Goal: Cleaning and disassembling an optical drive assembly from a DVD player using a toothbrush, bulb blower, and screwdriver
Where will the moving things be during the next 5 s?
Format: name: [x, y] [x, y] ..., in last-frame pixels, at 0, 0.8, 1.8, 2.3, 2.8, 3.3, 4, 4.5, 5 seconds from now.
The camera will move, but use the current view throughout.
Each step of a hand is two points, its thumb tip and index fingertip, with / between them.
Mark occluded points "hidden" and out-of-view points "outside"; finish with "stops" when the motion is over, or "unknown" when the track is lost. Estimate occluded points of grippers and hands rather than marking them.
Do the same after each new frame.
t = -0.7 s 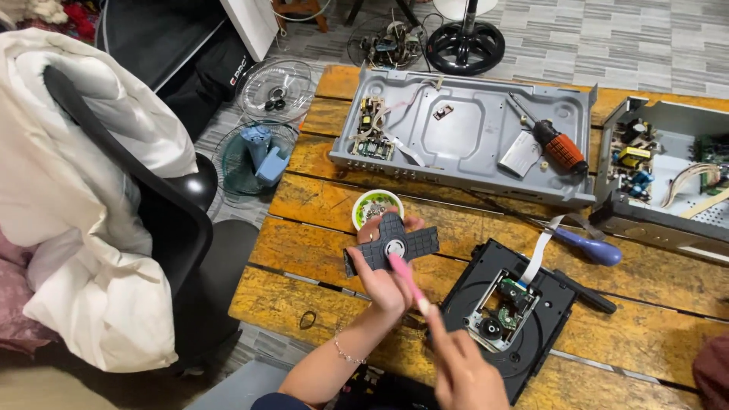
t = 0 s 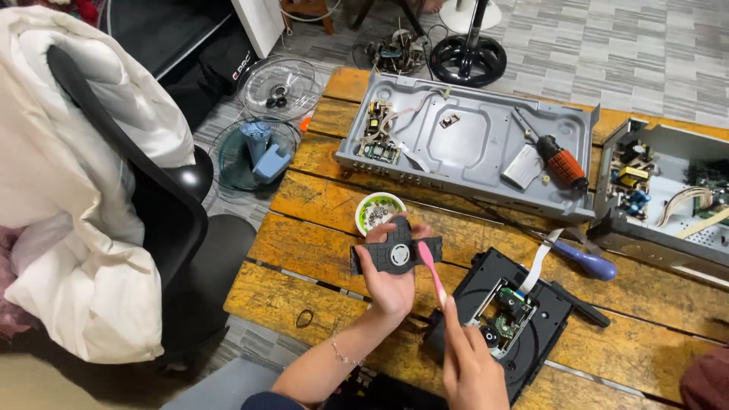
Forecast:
black plastic disc clamp bracket: [398, 253] [397, 253] [409, 258] [403, 258] [406, 258] [401, 254] [408, 261] [400, 227] [457, 139]
pink toothbrush: [440, 289] [419, 306] [439, 289] [426, 298] [423, 298] [415, 312] [424, 310] [619, 376] [616, 379]
left hand: [359, 248]/[395, 231] [353, 246]/[395, 237] [371, 247]/[412, 241] [366, 248]/[405, 241] [366, 246]/[405, 242] [359, 245]/[397, 233] [366, 246]/[406, 238] [414, 224]/[417, 207] [495, 160]/[471, 122]
right hand: [449, 344]/[450, 296] [436, 359]/[429, 313] [449, 348]/[447, 301] [442, 358]/[438, 308] [439, 349]/[432, 310] [437, 368]/[434, 320] [444, 363]/[444, 318] outside/[635, 391] [614, 409]/[628, 401]

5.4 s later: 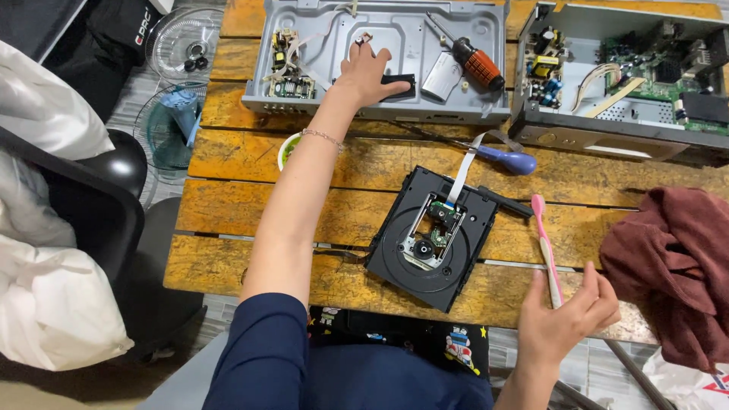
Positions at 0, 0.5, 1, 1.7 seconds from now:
black optical drive assembly: [433, 237] [433, 234] [431, 236] [405, 246]
left hand: [406, 86]/[388, 59] [359, 51]/[358, 15] [300, 293]/[282, 204] [363, 260]/[325, 217]
right hand: [540, 272]/[586, 265] [414, 301]/[416, 245] [401, 298]/[413, 222] [475, 244]/[446, 231]

